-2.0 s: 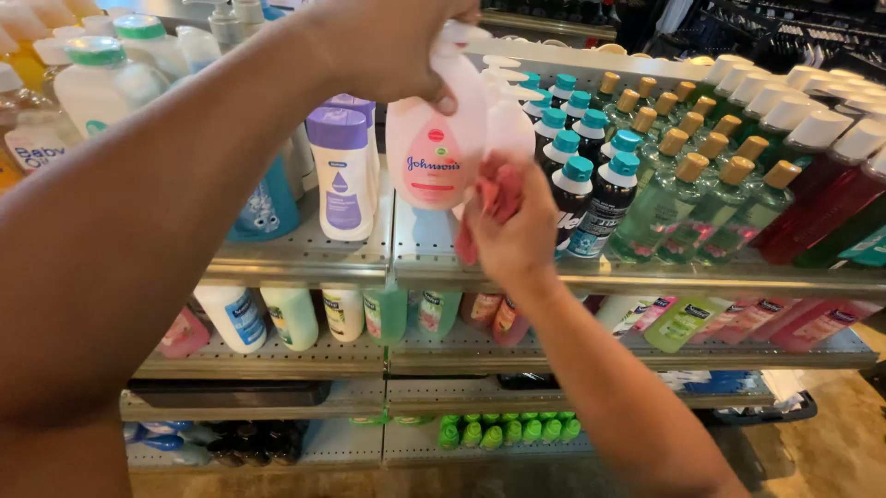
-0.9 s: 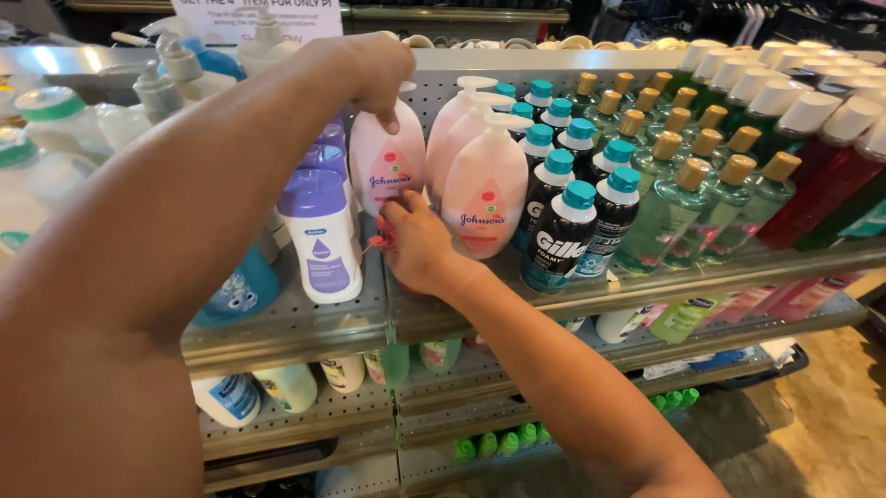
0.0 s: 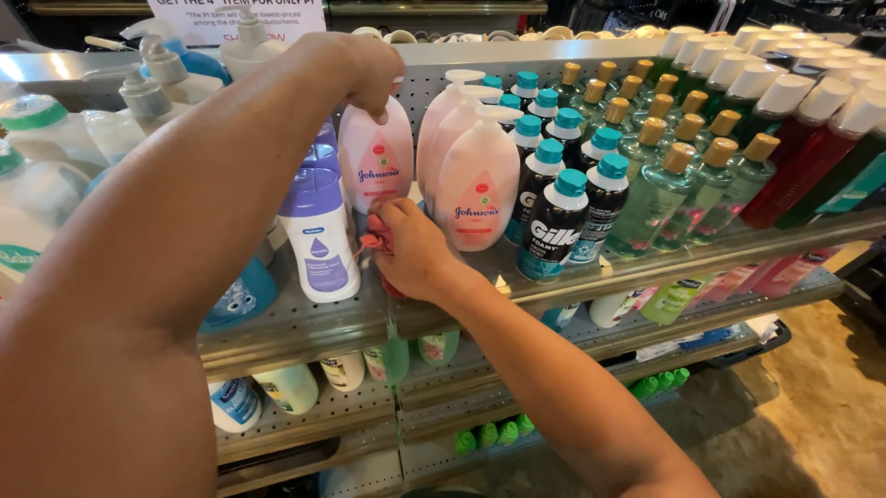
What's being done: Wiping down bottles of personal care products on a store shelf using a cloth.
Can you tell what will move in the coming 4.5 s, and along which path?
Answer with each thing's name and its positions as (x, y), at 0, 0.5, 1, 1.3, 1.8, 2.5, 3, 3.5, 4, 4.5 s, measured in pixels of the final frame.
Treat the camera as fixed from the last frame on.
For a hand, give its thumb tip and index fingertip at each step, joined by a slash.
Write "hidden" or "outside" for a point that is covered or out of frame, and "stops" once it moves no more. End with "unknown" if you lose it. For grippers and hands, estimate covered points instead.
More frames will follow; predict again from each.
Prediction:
red cloth: (377, 238) (458, 243) (470, 239) (516, 286) (491, 473) outside outside outside outside outside
pink Johnson's lotion pump bottle: (476, 184) (476, 184) (475, 185) (504, 228) outside outside outside outside (601, 487) (574, 469)
left hand: (373, 121)/(376, 100) (433, 76)/(425, 70) (434, 195)/(429, 176) (473, 241)/(444, 188) outside/(404, 466) outside outside outside outside/(557, 468) (519, 487)/(536, 443)
right hand: (382, 253)/(375, 211) (461, 234)/(462, 193) (462, 240)/(474, 206) (498, 287)/(506, 242) (466, 479)/(495, 418) outside outside outside outside outside/(582, 492)

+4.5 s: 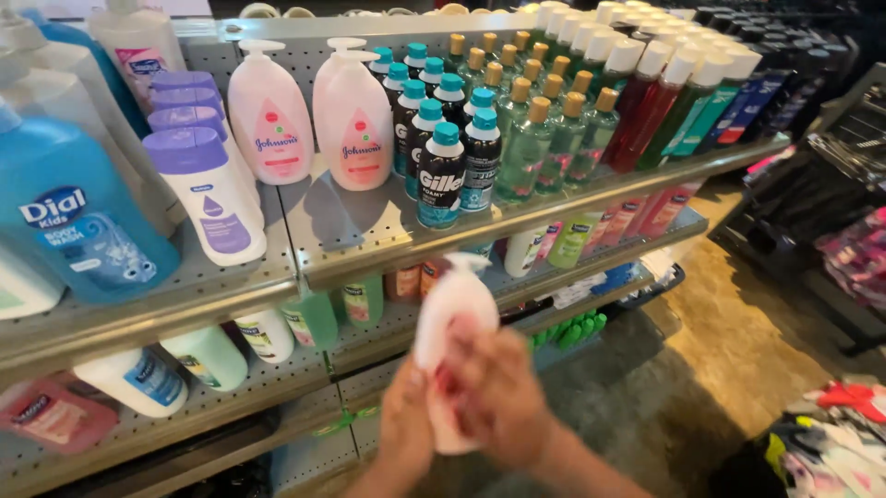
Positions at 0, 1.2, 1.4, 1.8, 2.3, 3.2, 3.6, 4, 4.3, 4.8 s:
red cloth: (454, 376) (318, 427) (430, 344) (453, 367) (332, 423) (319, 382) (314, 407) (301, 453) (326, 417) (268, 412)
pink Johnson's lotion pump bottle: (455, 353) (377, 358) (383, 391) (391, 387) (370, 389) (353, 419) (356, 412) (340, 366) (362, 398) (306, 388)
left hand: (415, 377)/(431, 345) (315, 387)/(366, 357) (384, 443)/(376, 368) (362, 400)/(361, 361) (325, 387)/(388, 376) (317, 412)/(378, 407) (314, 408)/(376, 395) (294, 372)/(375, 360) (326, 394)/(384, 386) (259, 412)/(330, 391)
right hand: (451, 390)/(446, 350) (322, 449)/(316, 411) (412, 354)/(442, 305) (457, 371)/(434, 351) (324, 446)/(335, 380) (324, 388)/(318, 334) (318, 416)/(311, 360) (299, 464)/(292, 406) (322, 429)/(330, 363) (253, 424)/(275, 349)

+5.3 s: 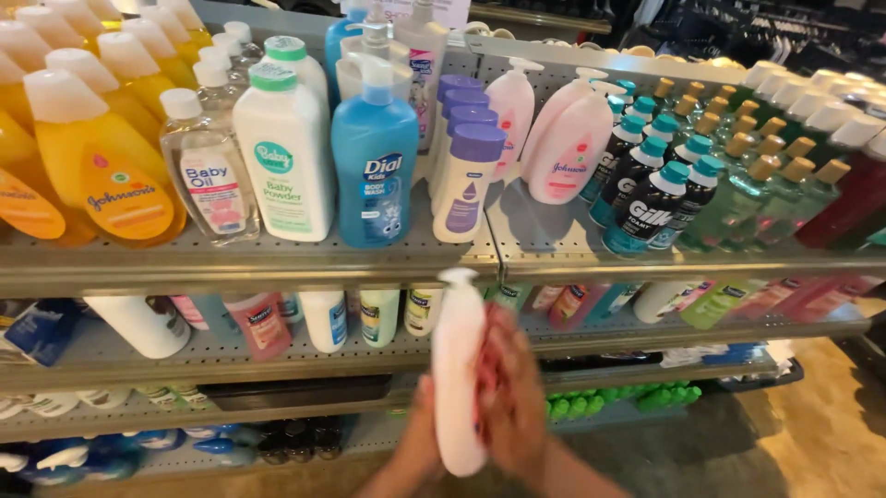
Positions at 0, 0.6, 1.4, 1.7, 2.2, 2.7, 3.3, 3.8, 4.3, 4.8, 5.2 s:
red cloth: (487, 373) (569, 387) (668, 339) (664, 361) (616, 411) (688, 279) (611, 192) (588, 247) (527, 216) (553, 203) (600, 189)
pink Johnson's lotion pump bottle: (458, 376) (497, 347) (607, 367) (587, 334) (586, 352) (610, 262) (554, 187) (555, 195) (535, 164) (535, 155) (519, 135)
pink Johnson's lotion pump bottle: (570, 147) (570, 147) (570, 147) (570, 147) (570, 147) (570, 147) (570, 147) (570, 147) (570, 147) (570, 147) (592, 137)
left hand: (422, 380)/(469, 374) (477, 354)/(525, 334) (598, 350)/(617, 322) (637, 350)/(571, 291) (650, 399)/(594, 310) (621, 286)/(603, 230) (556, 202)/(537, 187) (557, 177)/(593, 120) (547, 100)/(541, 83) (544, 110)/(554, 66) (610, 132)/(598, 106)
right hand: (487, 386)/(488, 328) (569, 397)/(562, 355) (670, 356)/(669, 319) (668, 361)/(633, 312) (605, 356)/(583, 357) (641, 309)/(666, 251) (579, 216)/(604, 172) (578, 255)/(580, 228) (526, 234)/(520, 197) (548, 222)/(548, 190) (594, 196)/(598, 180)

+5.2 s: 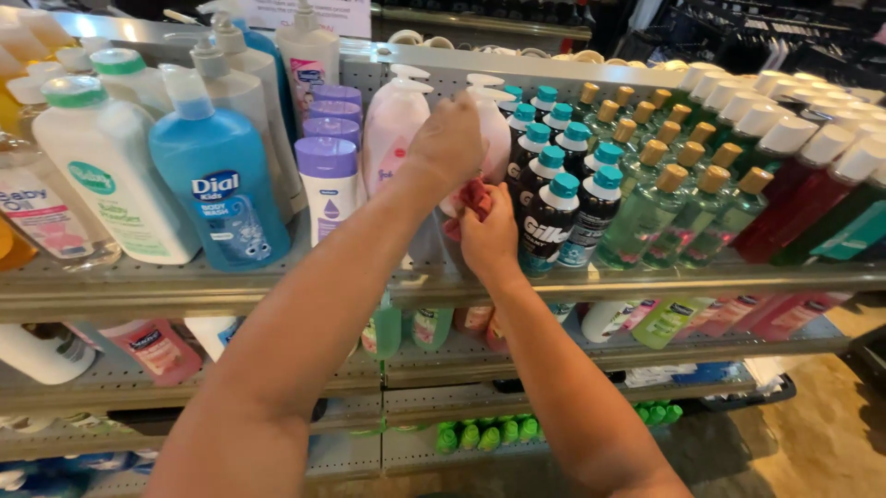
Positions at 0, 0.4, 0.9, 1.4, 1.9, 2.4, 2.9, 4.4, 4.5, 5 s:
red cloth: (472, 202) (473, 199) (487, 211) (466, 394) (436, 400) (313, 405) (289, 417) (337, 373) (335, 392) (457, 350)
pink Johnson's lotion pump bottle: (483, 145) (474, 147) (471, 129) (422, 342) (382, 408) (325, 454) (332, 473) (360, 413) (351, 376) (418, 408)
left hand: (484, 140)/(468, 112) (474, 159)/(460, 130) (482, 145)/(456, 86) (409, 352)/(420, 295) (372, 419)/(390, 394) (297, 437)/(343, 420) (304, 447)/(344, 447) (335, 406)/(368, 379) (319, 397)/(352, 359) (410, 425)/(412, 393)
right hand: (465, 210)/(470, 192) (465, 209)/(472, 191) (473, 214)/(498, 178) (448, 400)/(461, 379) (405, 396)/(436, 369) (310, 419)/(317, 360) (295, 433)/(293, 378) (347, 381)/(331, 328) (349, 403)/(329, 354) (466, 341)/(450, 319)

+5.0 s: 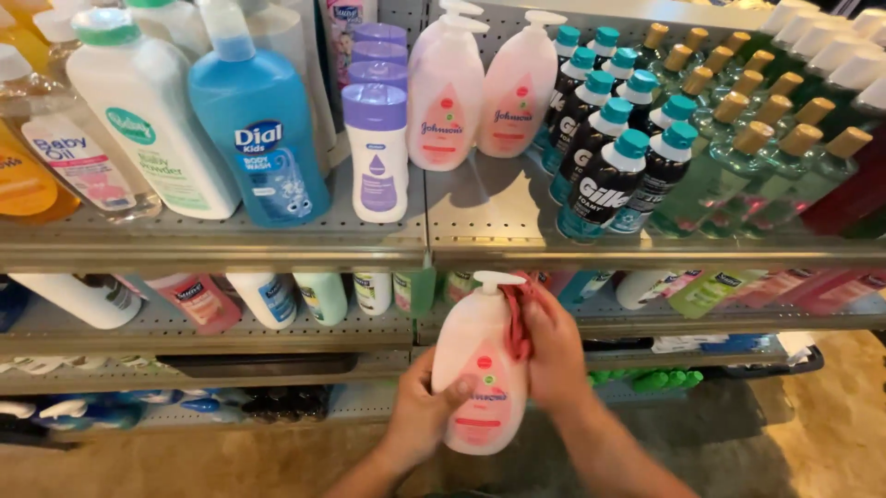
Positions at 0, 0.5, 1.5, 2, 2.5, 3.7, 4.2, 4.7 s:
red cloth: (519, 315) (530, 307) (456, 329) (485, 316) (480, 337) (511, 370) (512, 340) (497, 334)
pink Johnson's lotion pump bottle: (480, 371) (497, 365) (479, 373) (494, 375) (490, 370) (475, 323) (485, 342) (475, 341)
left hand: (471, 386)/(469, 354) (485, 356)/(482, 341) (437, 356)/(448, 328) (456, 361)/(467, 327) (457, 355)/(460, 320) (447, 329)/(433, 301) (476, 359)/(475, 307) (460, 353)/(466, 319)
right hand: (531, 308)/(512, 283) (539, 305)/(524, 294) (451, 343)/(453, 285) (490, 320)/(483, 267) (476, 341)/(470, 293) (516, 377)/(519, 327) (513, 348)/(517, 284) (500, 347)/(503, 284)

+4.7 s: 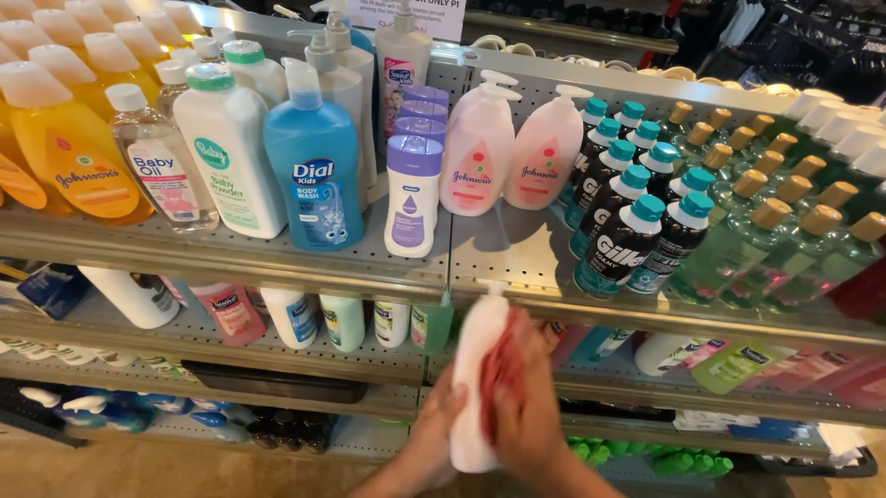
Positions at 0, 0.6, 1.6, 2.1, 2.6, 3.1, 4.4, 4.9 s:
red cloth: (500, 371) (480, 424) (534, 446) (592, 418) (606, 409) (603, 426) (579, 455) (609, 424)
pink Johnson's lotion pump bottle: (480, 380) (460, 359) (521, 369) (562, 401) (570, 425) (564, 439) (554, 435) (592, 438)
left hand: (465, 390)/(475, 359) (433, 369)/(445, 337) (473, 375)/(515, 383) (522, 395)/(564, 394) (537, 418)/(571, 403) (532, 438)/(569, 419) (515, 444)/(542, 428) (584, 468)/(581, 404)
right hand: (502, 385)/(509, 323) (472, 439)/(490, 384) (515, 460)/(522, 432) (586, 430)/(581, 412) (609, 417)/(604, 362) (606, 433)/(598, 374) (581, 460)/(560, 411) (612, 436)/(606, 376)

